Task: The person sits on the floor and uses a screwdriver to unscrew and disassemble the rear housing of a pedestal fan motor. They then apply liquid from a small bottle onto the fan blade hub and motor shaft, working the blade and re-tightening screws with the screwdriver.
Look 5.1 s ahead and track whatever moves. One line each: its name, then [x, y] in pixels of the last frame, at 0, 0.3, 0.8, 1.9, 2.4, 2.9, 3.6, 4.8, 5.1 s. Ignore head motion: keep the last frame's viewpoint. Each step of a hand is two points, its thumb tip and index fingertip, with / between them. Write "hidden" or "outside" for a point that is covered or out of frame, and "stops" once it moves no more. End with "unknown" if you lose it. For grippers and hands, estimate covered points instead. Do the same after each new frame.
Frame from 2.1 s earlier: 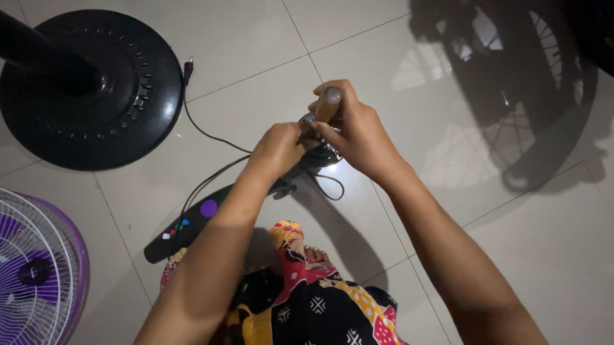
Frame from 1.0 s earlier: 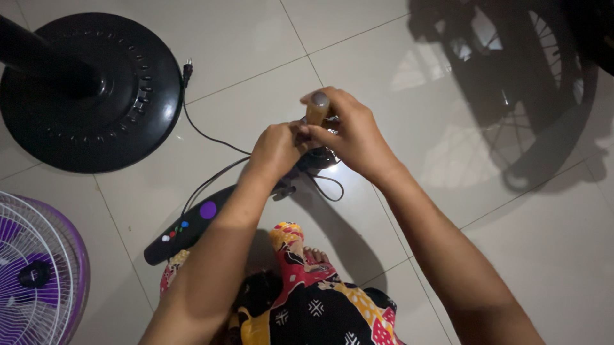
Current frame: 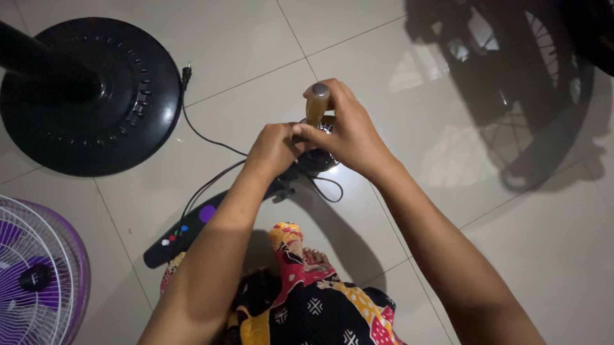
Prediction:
amber-handled screwdriver: [316, 107] [321, 114] [322, 112] [390, 198] [390, 210] [382, 211] [377, 211] [369, 205] [358, 194]
fan motor with black control column: [316, 153] [316, 157] [318, 153] [318, 144] [314, 144] [314, 143] [310, 145] [316, 139] [316, 139]
left hand: [306, 143]/[304, 136] [311, 147]/[304, 136] [311, 146]/[309, 135] [302, 150]/[300, 148] [289, 148]/[293, 146] [289, 144]/[291, 139] [289, 153]/[285, 147] [316, 174]/[319, 180] [329, 158]/[329, 167]
right hand: [297, 126]/[310, 95] [311, 130]/[308, 93] [308, 126]/[313, 99] [406, 168]/[410, 153] [406, 185]/[409, 173] [395, 187]/[399, 175] [391, 188]/[394, 177] [382, 184]/[386, 176] [372, 171]/[378, 166]

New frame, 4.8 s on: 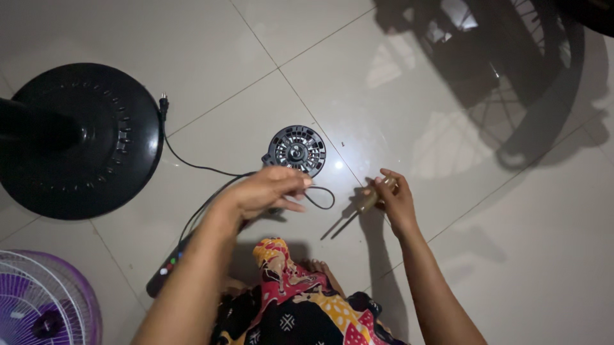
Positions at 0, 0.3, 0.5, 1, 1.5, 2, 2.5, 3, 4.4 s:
amber-handled screwdriver: [366, 203] [355, 194] [355, 195] stops
fan motor with black control column: [296, 152] [296, 152] [296, 152] [296, 152] [296, 152] [296, 152] [298, 159] [306, 133] [290, 142]
small dark screw: hidden [325, 168] [324, 164] [328, 160] [363, 138] [339, 145] [353, 131] [368, 118] [368, 118]
left hand: [307, 182]/[311, 188] [316, 166]/[317, 174] [313, 165]/[315, 170] [316, 160]/[321, 164] [282, 147]/[286, 140] [243, 181]/[233, 171] [274, 230]/[254, 183] [253, 185]/[249, 164] [260, 215]/[249, 191]
right hand: [377, 180]/[382, 171] [366, 167]/[372, 162] [365, 172]/[373, 167] [330, 167]/[330, 153] [359, 133]/[361, 131] [337, 141]/[341, 138] [363, 131]/[361, 128] [304, 223]/[301, 217] [326, 189]/[322, 179]

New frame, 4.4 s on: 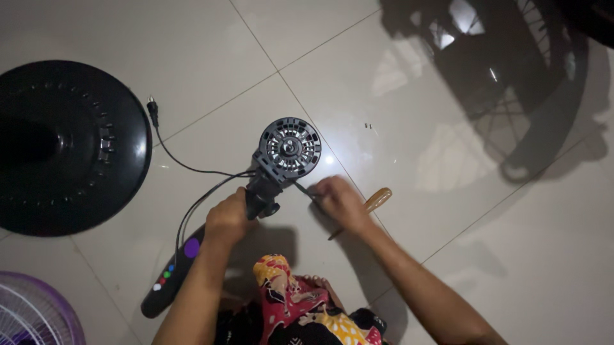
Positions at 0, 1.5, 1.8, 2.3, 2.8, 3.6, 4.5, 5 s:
amber-handled screwdriver: [370, 204] [373, 205] [384, 168] [330, 170] [319, 172] [309, 180] [295, 217] [294, 214]
fan motor with black control column: [289, 149] [298, 170] [297, 167] [299, 164] [298, 164] [300, 163] [301, 161] [302, 159]
left hand: [255, 222]/[244, 198] [328, 190]/[283, 137] [323, 188]/[284, 134] [320, 186]/[283, 131] [323, 187]/[285, 132] [327, 185]/[288, 131] [328, 181]/[290, 128] [324, 180]/[290, 125]
right hand: [325, 197]/[320, 187] [371, 188]/[391, 176] [396, 156]/[409, 129] [338, 141]/[349, 103] [331, 146]/[338, 109] [333, 149]/[323, 114] [325, 167]/[323, 158] [327, 158]/[310, 141]

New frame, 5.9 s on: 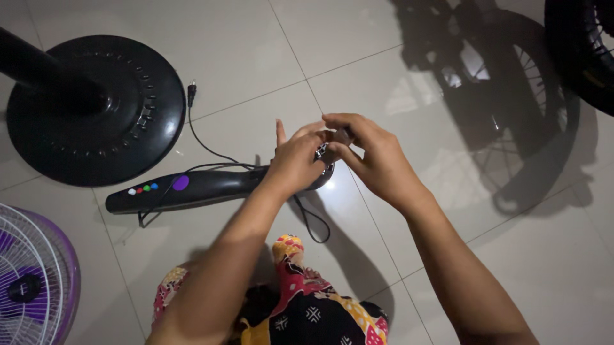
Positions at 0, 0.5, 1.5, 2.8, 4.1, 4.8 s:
left hand: [324, 158]/[335, 138] [330, 155]/[331, 139] [321, 160]/[323, 145] [334, 153]/[338, 139] [339, 156]/[338, 140] [334, 158]/[333, 142]
right hand: [330, 148]/[327, 118] [337, 149]/[333, 114] [327, 149]/[329, 116] [333, 142]/[334, 112] [341, 143]/[342, 112] [327, 151]/[329, 119]

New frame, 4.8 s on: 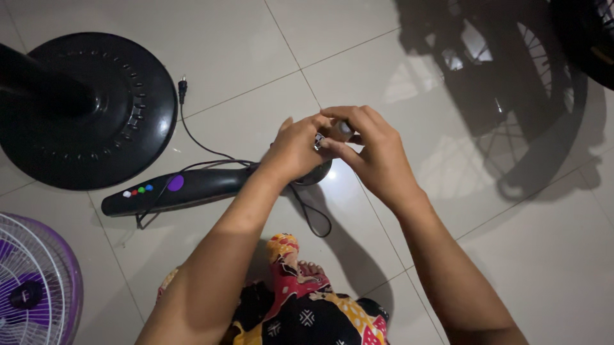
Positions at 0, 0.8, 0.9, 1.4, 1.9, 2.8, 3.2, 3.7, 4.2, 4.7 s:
left hand: [332, 150]/[331, 134] [329, 147]/[330, 130] [332, 144]/[325, 128] [339, 146]/[335, 132] [334, 145]/[336, 128] [333, 149]/[326, 134] [325, 150]/[325, 135] [333, 148]/[329, 138] [327, 149]/[318, 137] [329, 152]/[322, 135]
right hand: [324, 144]/[325, 111] [323, 148]/[327, 104] [328, 141]/[328, 102] [337, 133]/[336, 100] [347, 130]/[341, 98] [331, 141]/[328, 99] [329, 138]/[332, 105] [331, 142]/[340, 97] [329, 147]/[332, 113] [325, 146]/[331, 116]

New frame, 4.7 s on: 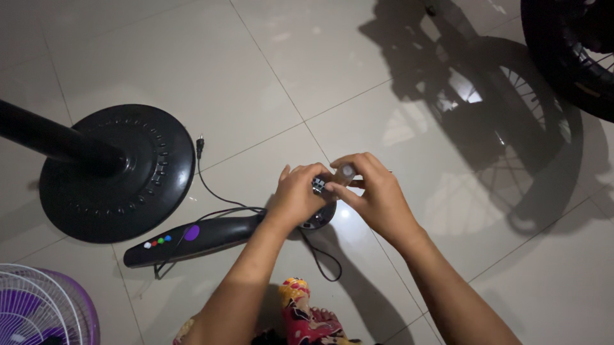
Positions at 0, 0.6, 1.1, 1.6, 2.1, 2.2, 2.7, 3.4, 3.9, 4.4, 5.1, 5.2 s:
amber-handled screwdriver: [342, 177] [343, 176] [348, 176] [353, 174] [358, 176] [355, 176] [358, 176] [351, 173] [351, 178] [353, 171] stops
left hand: [336, 195]/[328, 179] [339, 192]/[333, 185] [337, 196]/[340, 173] [319, 232]/[302, 174] [324, 232]/[300, 175] stops
right hand: [330, 190]/[334, 162] [340, 186]/[335, 153] [344, 185]/[338, 159] [355, 178]/[356, 153] [360, 175]/[366, 152] [355, 177]/[361, 159] [356, 172]/[367, 155] [351, 175]/[354, 147] [345, 169]/[353, 154] [347, 168]/[365, 152] [342, 160]/[348, 154] [343, 164]/[353, 157]

